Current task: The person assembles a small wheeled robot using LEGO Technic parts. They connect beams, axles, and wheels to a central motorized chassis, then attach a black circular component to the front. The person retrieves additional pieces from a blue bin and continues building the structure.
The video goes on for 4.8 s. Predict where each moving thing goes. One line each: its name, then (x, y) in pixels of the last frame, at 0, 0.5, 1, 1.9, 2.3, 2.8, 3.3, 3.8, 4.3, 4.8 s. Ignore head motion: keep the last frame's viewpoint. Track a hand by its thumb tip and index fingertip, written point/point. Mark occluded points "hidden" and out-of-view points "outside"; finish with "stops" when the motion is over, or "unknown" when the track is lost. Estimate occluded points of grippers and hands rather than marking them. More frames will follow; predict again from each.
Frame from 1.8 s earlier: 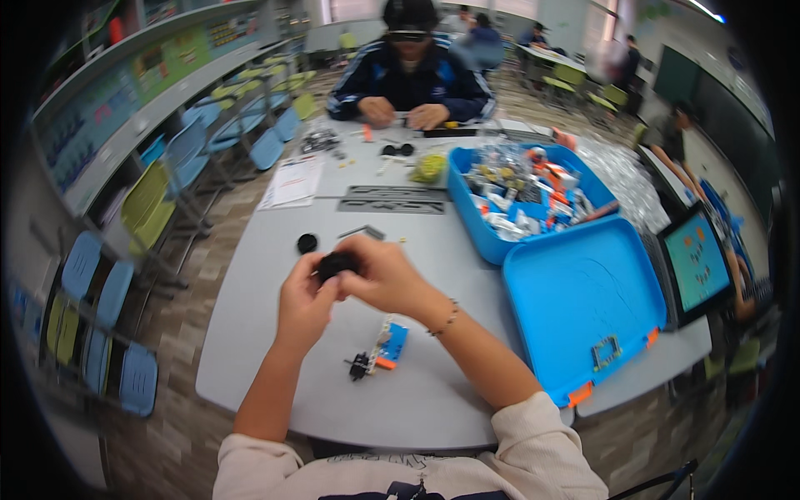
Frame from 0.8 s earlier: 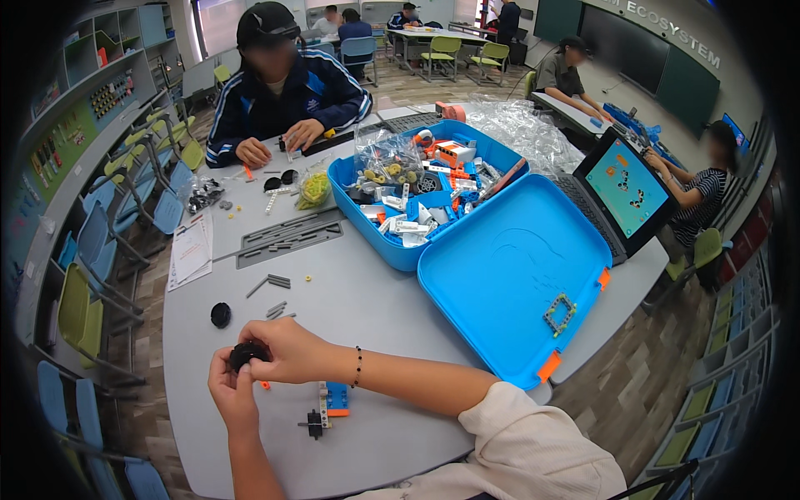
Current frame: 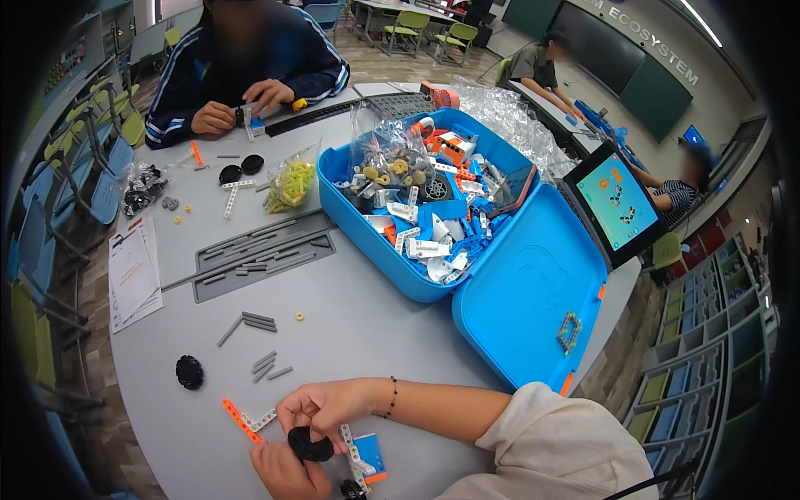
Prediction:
black wheel with gray axle: (310, 444) (319, 460) (308, 444) (315, 454) (315, 447) (321, 450) (322, 450) (309, 434) (290, 419) (281, 460)
left hand: (313, 455)/(300, 452) (319, 466)/(308, 460) (313, 458)/(304, 459) (318, 462)/(312, 464) (316, 461)/(314, 469) (314, 460)/(312, 468) (315, 463)/(318, 473) (295, 451)/(297, 460) (277, 426)/(271, 427) (297, 463)/(258, 438)
right hand: (316, 436)/(295, 436) (325, 452)/(302, 451) (315, 468)/(290, 449) (315, 486)/(293, 467) (315, 472)/(299, 455) (321, 462)/(315, 448) (322, 468)/(317, 456) (310, 453)/(307, 447) (288, 433)/(283, 427) (282, 457)/(275, 450)

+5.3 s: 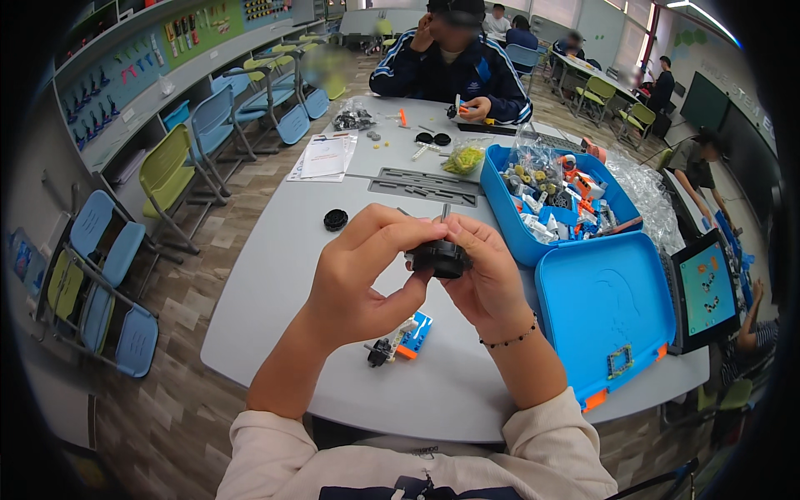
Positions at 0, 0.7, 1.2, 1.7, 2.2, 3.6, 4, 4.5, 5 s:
black wheel with gray axle: (439, 259) (439, 263) (409, 237) (411, 250) (417, 251) (430, 265) (441, 245) (446, 264) (434, 320)
left hand: (415, 270)/(439, 232) (420, 272)/(431, 242) (408, 256)/(394, 229) (409, 267)/(395, 239) (406, 274)/(406, 240) (431, 295)/(418, 254) (411, 278)/(421, 234) (421, 282)/(414, 280) (401, 325)/(379, 326)
right hand: (450, 218)/(427, 233) (453, 224)/(428, 237) (417, 263)/(420, 212) (417, 267)/(422, 227) (423, 271)/(422, 222) (431, 283)/(435, 237) (449, 256)/(433, 214) (408, 276)/(419, 243) (408, 318)/(421, 300)

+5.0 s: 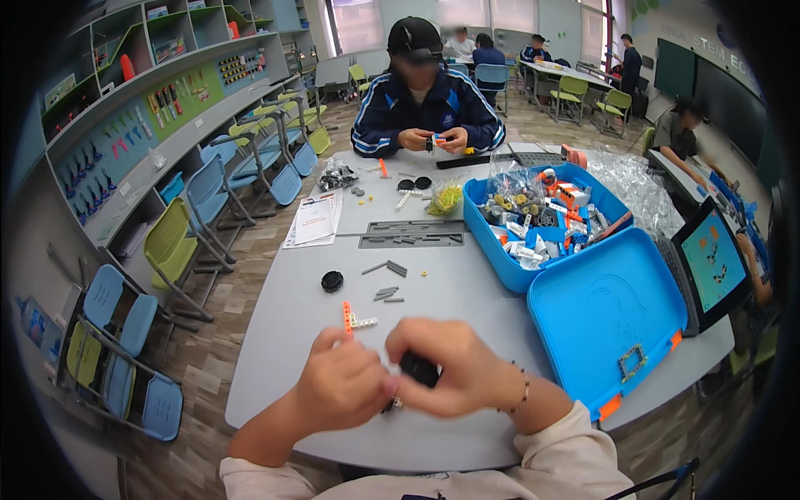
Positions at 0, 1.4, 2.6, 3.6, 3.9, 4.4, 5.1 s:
black wheel with gray axle: (419, 369) (444, 198) (447, 184) (452, 183) (449, 181) (443, 188) (438, 195)
left hand: (393, 376)/(373, 379) (310, 272)/(311, 278) stops
right hand: (391, 371)/(401, 354) (450, 179)/(440, 190) (458, 166)/(443, 176) (463, 164)/(448, 170) (458, 162)/(447, 168) (449, 170)/(440, 178) (438, 180)/(432, 187)

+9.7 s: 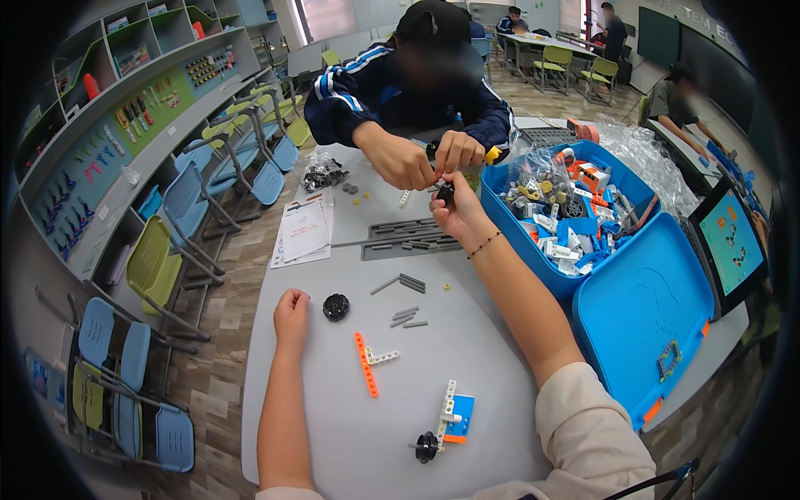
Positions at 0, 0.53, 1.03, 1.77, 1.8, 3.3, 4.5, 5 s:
black wheel with gray axle: (445, 191) (441, 188) (444, 200) (435, 223) (434, 222) (326, 304) (319, 401) (337, 306)
left hand: (304, 296)/(305, 301) (305, 295)/(305, 301) (307, 296)/(308, 298) (311, 300)/(313, 302) (311, 300)/(312, 302) (312, 301)/(331, 282) (350, 379)/(322, 355) (342, 291)/(353, 299)
right hand: (441, 171)/(438, 183) (439, 170)/(432, 182) (440, 179)/(434, 192) (435, 199)/(417, 214) (434, 198)/(415, 213) (351, 321)/(332, 272) (356, 392)/(388, 388) (360, 328)/(358, 316)

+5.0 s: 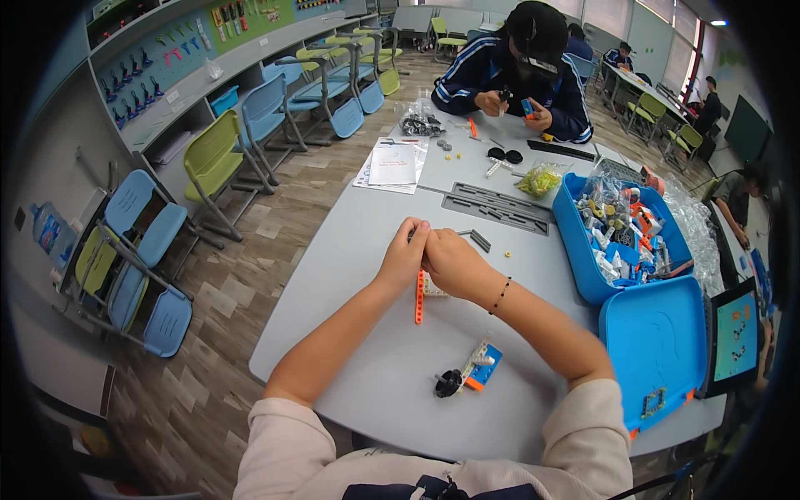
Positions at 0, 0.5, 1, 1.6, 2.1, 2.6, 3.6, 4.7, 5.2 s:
black wheel with gray axle: (414, 235) (370, 464) outside (440, 443) (434, 443) (441, 480) (444, 334) (484, 328) (393, 244)
left hand: (425, 222)/(429, 234) (390, 480)/(387, 455) outside (433, 442)/(444, 442) (430, 445)/(438, 437) (441, 493)/(450, 471) (449, 335)/(448, 319) (500, 333)/(494, 315) (385, 231)/(398, 235)
right hand: (425, 262)/(428, 251) (418, 460)/(427, 463) outside (453, 437)/(456, 448) (448, 451)/(444, 438) (454, 489)/(464, 491) (539, 384)/(550, 368) (517, 334)/(517, 361) (496, 278)/(501, 278)

